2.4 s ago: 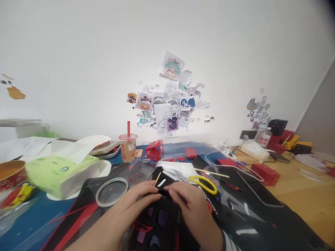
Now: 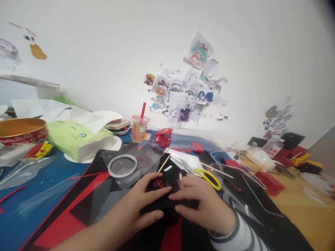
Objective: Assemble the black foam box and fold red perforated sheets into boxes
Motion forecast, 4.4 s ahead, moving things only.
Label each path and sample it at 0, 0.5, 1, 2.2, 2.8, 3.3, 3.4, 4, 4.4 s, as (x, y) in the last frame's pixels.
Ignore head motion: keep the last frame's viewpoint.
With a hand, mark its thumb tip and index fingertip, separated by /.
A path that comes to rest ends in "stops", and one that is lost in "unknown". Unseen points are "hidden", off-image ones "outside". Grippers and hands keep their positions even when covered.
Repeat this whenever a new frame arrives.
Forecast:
black foam box: (164, 202) (164, 202) (164, 201) (164, 199) (169, 198) (168, 201) (169, 201) (164, 200) (163, 209)
left hand: (159, 212)/(171, 189) (158, 210)/(170, 189) (159, 208)/(170, 188) (155, 219)/(166, 179) (154, 202)/(167, 192) (162, 198)/(167, 188) (163, 200)/(167, 190) (152, 211)/(166, 184) (149, 233)/(175, 206)
right hand: (175, 207)/(168, 199) (176, 206)/(168, 197) (176, 210)/(168, 199) (176, 205)/(170, 200) (173, 217)/(173, 201) (176, 210)/(169, 208) (175, 211)/(168, 211) (173, 215)/(176, 190) (166, 250)/(172, 181)

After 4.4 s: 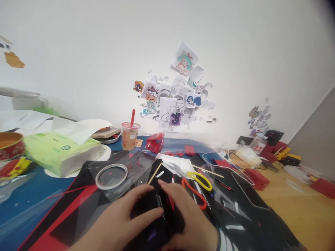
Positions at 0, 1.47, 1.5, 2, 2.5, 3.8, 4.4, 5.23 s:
black foam box: (153, 218) (158, 226) (157, 227) (157, 226) (159, 223) (152, 209) (150, 206) (148, 203)
left hand: (139, 246)/(164, 213) (146, 248)/(157, 228) (147, 249)/(157, 229) (143, 246)/(156, 234) (156, 246)/(167, 210) (148, 224)/(154, 208) (148, 219)/(156, 216) (146, 218)/(155, 214)
right hand: outside/(161, 188) outside/(156, 198) outside/(156, 199) outside/(154, 200) outside/(156, 196) (164, 222)/(160, 203) (168, 210)/(161, 210) (163, 210)/(162, 208)

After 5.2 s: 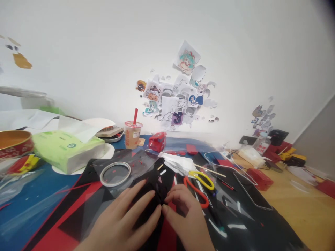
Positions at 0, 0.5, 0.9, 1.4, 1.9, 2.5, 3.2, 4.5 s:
black foam box: (151, 200) (149, 200) (144, 201) (146, 199) (146, 199) (147, 199) (151, 204) (149, 203)
left hand: (149, 214)/(158, 210) (153, 213)/(160, 206) (146, 203)/(154, 193) (144, 201)/(154, 202) (146, 200)/(156, 195) (148, 203)/(159, 204) (146, 203)/(160, 202) (150, 198)/(157, 201)
right hand: (165, 207)/(165, 205) (167, 202)/(166, 206) (154, 195)/(156, 198) (155, 190)/(155, 196) (157, 194)/(157, 198) (160, 200)/(153, 186) (162, 202)/(153, 181) (160, 203)/(154, 182)

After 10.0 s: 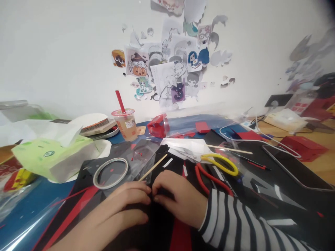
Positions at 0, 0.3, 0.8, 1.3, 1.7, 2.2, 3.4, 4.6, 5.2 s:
black foam box: (147, 213) (140, 221) (128, 226) (126, 225) (124, 227) (128, 219) (123, 199) (125, 208) (110, 226)
left hand: (134, 247)/(149, 226) outside/(138, 230) (111, 249)/(130, 240) (115, 240)/(132, 237) (113, 248)/(125, 243) (108, 245)/(121, 245) (114, 224)/(122, 219) (125, 211)/(117, 169) outside/(119, 169)
right hand: (155, 195)/(154, 198) outside/(141, 226) (134, 247)/(126, 242) (131, 242)/(125, 248) (124, 248)/(122, 250) (143, 226)/(137, 232) (163, 178)/(163, 185) (134, 198)/(140, 175) (151, 217)/(142, 219)

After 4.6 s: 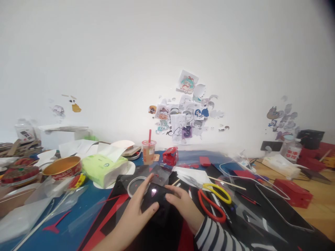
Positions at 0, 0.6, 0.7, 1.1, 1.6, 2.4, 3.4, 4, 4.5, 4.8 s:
black foam box: (156, 202) (155, 202) (156, 202) (156, 203) (157, 195) (158, 204) (159, 197) (159, 195) stops
left hand: (157, 203)/(153, 177) (155, 223)/(153, 178) (154, 225)/(153, 179) (154, 223)/(153, 181) (155, 198)/(152, 180) (152, 197)/(156, 185) (151, 208)/(159, 203) (151, 203)/(146, 213) (155, 210)/(146, 214) (156, 212)/(148, 214)
right hand: (164, 194)/(164, 185) (178, 195)/(174, 195) (176, 196)/(173, 196) (178, 190)/(177, 197) (167, 199)/(165, 183) (166, 200)/(159, 191) (164, 205)/(159, 205) (169, 201)/(175, 207) (165, 208)/(177, 209) (164, 208)/(175, 210)

